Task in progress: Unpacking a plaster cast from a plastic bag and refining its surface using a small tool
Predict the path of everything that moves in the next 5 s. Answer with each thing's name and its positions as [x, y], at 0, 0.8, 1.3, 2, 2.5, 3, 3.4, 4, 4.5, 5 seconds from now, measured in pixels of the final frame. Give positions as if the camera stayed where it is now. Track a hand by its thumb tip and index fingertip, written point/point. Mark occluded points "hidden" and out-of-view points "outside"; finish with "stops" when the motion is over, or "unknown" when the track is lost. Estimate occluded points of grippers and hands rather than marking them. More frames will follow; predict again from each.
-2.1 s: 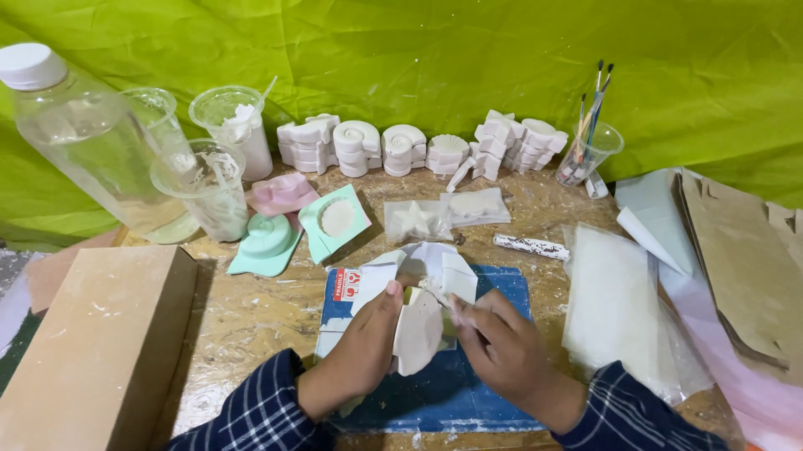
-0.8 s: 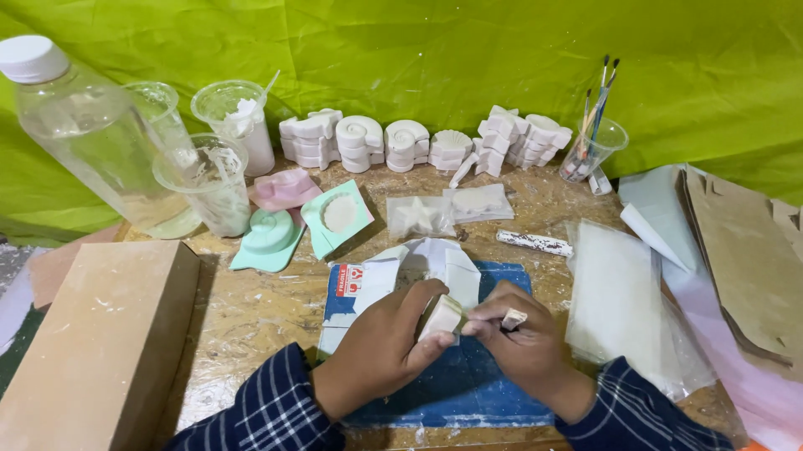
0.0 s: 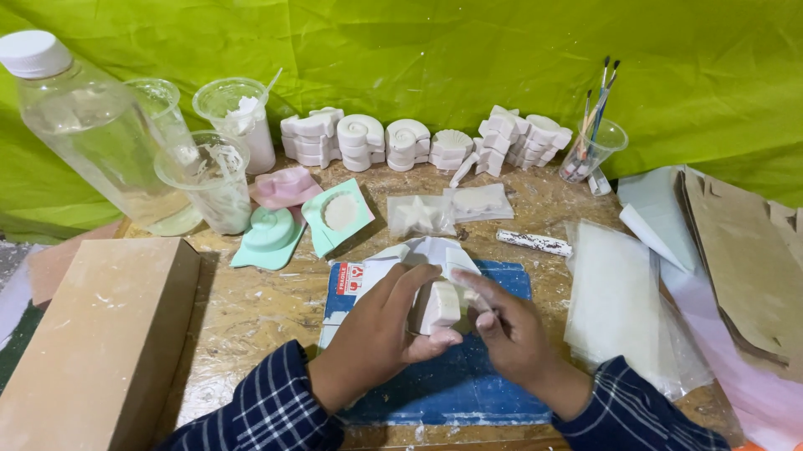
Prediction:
white shell-shaped plaster cast: [438, 308] [439, 310] [438, 306] [439, 305] [439, 308] [436, 298] [431, 292] [437, 298] [433, 299] [439, 306]
small thin scraping tool: [481, 304] [470, 304] [472, 304] [470, 296] [474, 298] [470, 307] [466, 313] [465, 312] [457, 318] [469, 311]
left hand: [456, 343]/[440, 274] [450, 330]/[447, 273] [446, 324]/[444, 268] [450, 327]/[446, 266] [453, 342]/[450, 265] [455, 331]/[450, 257] [448, 319]/[441, 254] [451, 346]/[454, 256] [450, 342]/[454, 257] [452, 356]/[457, 259]
right hand: [484, 318]/[457, 275] [476, 312]/[472, 297] [474, 313]/[472, 300] [475, 308]/[472, 293] [478, 310]/[477, 289] [469, 313]/[466, 295] [466, 323]/[466, 303] [469, 316]/[469, 303] [464, 325]/[461, 311] [453, 323]/[448, 291]

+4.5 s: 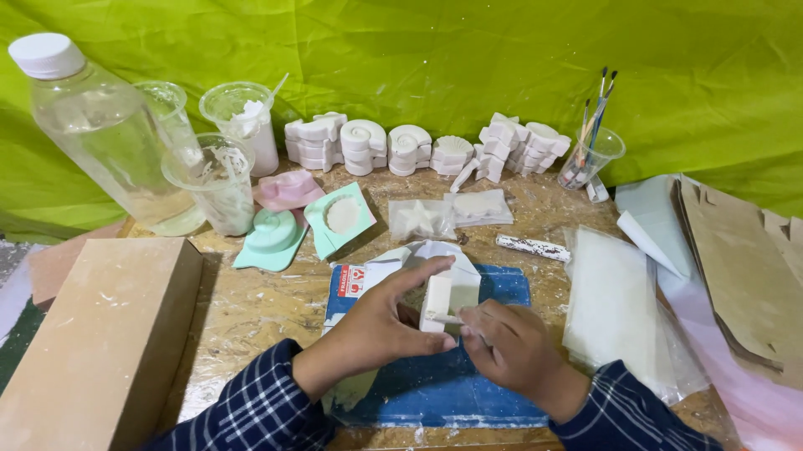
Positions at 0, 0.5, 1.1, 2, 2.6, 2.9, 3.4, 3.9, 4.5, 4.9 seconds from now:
white shell-shaped plaster cast: [437, 302] [443, 309] [432, 297] [435, 295] [439, 292] [436, 285] [438, 287] [439, 293] [437, 292] [434, 289]
small thin scraping tool: [459, 322] [471, 314] [457, 302] [465, 296] [468, 299] [466, 299] [470, 293] [469, 288] [467, 291] [462, 301]
left hand: [453, 344]/[457, 261] [455, 359]/[460, 263] [454, 329]/[449, 275] [451, 329]/[448, 267] [447, 330]/[447, 252] [446, 313]/[448, 252] [451, 329]/[452, 266] [454, 330]/[446, 251] [454, 328]/[447, 260] [449, 324]/[446, 259]
right hand: [466, 329]/[463, 314] [456, 327]/[451, 295] [467, 315]/[461, 294] [469, 311]/[470, 287] [469, 312]/[468, 290] [469, 311]/[468, 291] [474, 309]/[475, 287] [473, 305]/[472, 283] [470, 308]/[471, 285] [468, 314]/[466, 293]

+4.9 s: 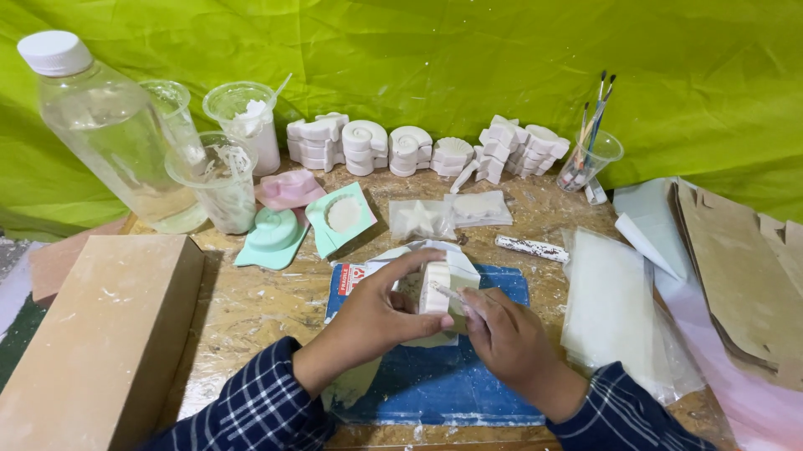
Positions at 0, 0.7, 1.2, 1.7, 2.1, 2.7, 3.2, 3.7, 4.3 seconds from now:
white shell-shaped plaster cast: [435, 288] [441, 294] [433, 281] [443, 294] [441, 286] [414, 251] [417, 269] [430, 282] [430, 283]
small thin scraping tool: [463, 301] [469, 294] [460, 310] [472, 300] [472, 302] [474, 291] [483, 267] stops
left hand: [450, 323]/[448, 259] [453, 333]/[451, 263] [447, 318]/[442, 253] [451, 330]/[454, 268] [447, 312]/[452, 265] [399, 253]/[409, 225] [425, 299]/[434, 258] [436, 342]/[441, 248] [439, 333]/[439, 251]
right hand: [469, 314]/[466, 293] [470, 310]/[470, 290] [461, 323]/[462, 300] [469, 314]/[473, 292] [472, 316]/[476, 294] [484, 307]/[481, 294] [480, 270]/[485, 221] [456, 353]/[437, 276] [462, 310]/[466, 238]

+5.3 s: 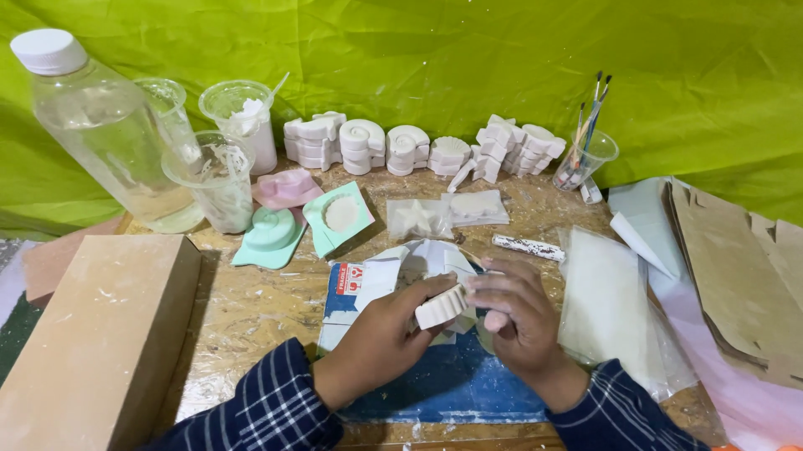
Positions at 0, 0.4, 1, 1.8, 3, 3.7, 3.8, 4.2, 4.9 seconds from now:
white shell-shaped plaster cast: [440, 307] [435, 302] [432, 304] [433, 309] [427, 306] [454, 324] [453, 320] [463, 295] [444, 290]
left hand: [441, 327]/[453, 279] [429, 321]/[446, 275] [424, 321]/[445, 277] [427, 313]/[448, 278] [415, 311]/[434, 274] [449, 321]/[467, 302] [448, 317]/[465, 296] [437, 308]/[419, 233] [434, 303]/[426, 250]
right hand: [477, 318]/[470, 299] [485, 358]/[452, 309] [478, 345]/[448, 282] [481, 349]/[453, 286] [471, 332]/[450, 269] [483, 293]/[453, 244] [468, 294]/[458, 241] [481, 277]/[495, 231] [489, 297]/[475, 243]

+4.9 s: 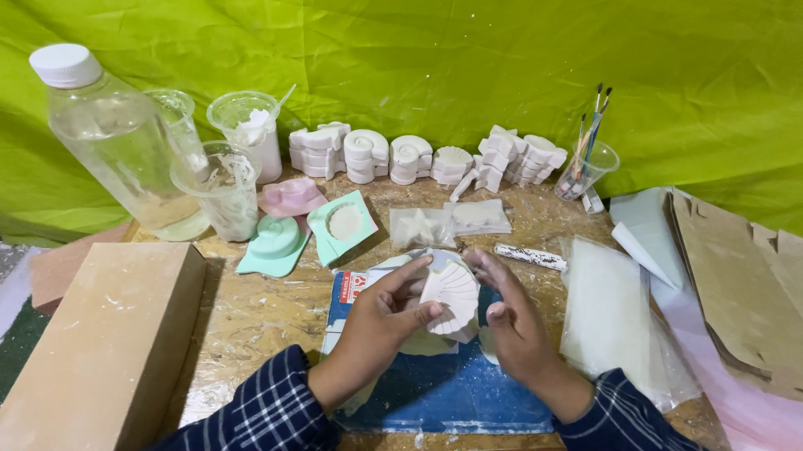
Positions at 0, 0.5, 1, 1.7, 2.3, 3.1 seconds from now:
white shell-shaped plaster cast: [449, 298] [463, 286] [452, 295] [460, 312] [447, 299] [442, 293]
left hand: [440, 310]/[432, 258] [418, 280]/[421, 275] [446, 317]/[448, 286] [445, 330]/[450, 300] [443, 323]/[422, 274] [434, 307]/[424, 270]
right hand: [494, 305]/[481, 252] [474, 301]/[490, 252] [475, 328]/[473, 277] [513, 319]/[476, 274] [497, 304]/[517, 290] [479, 306]/[464, 256]

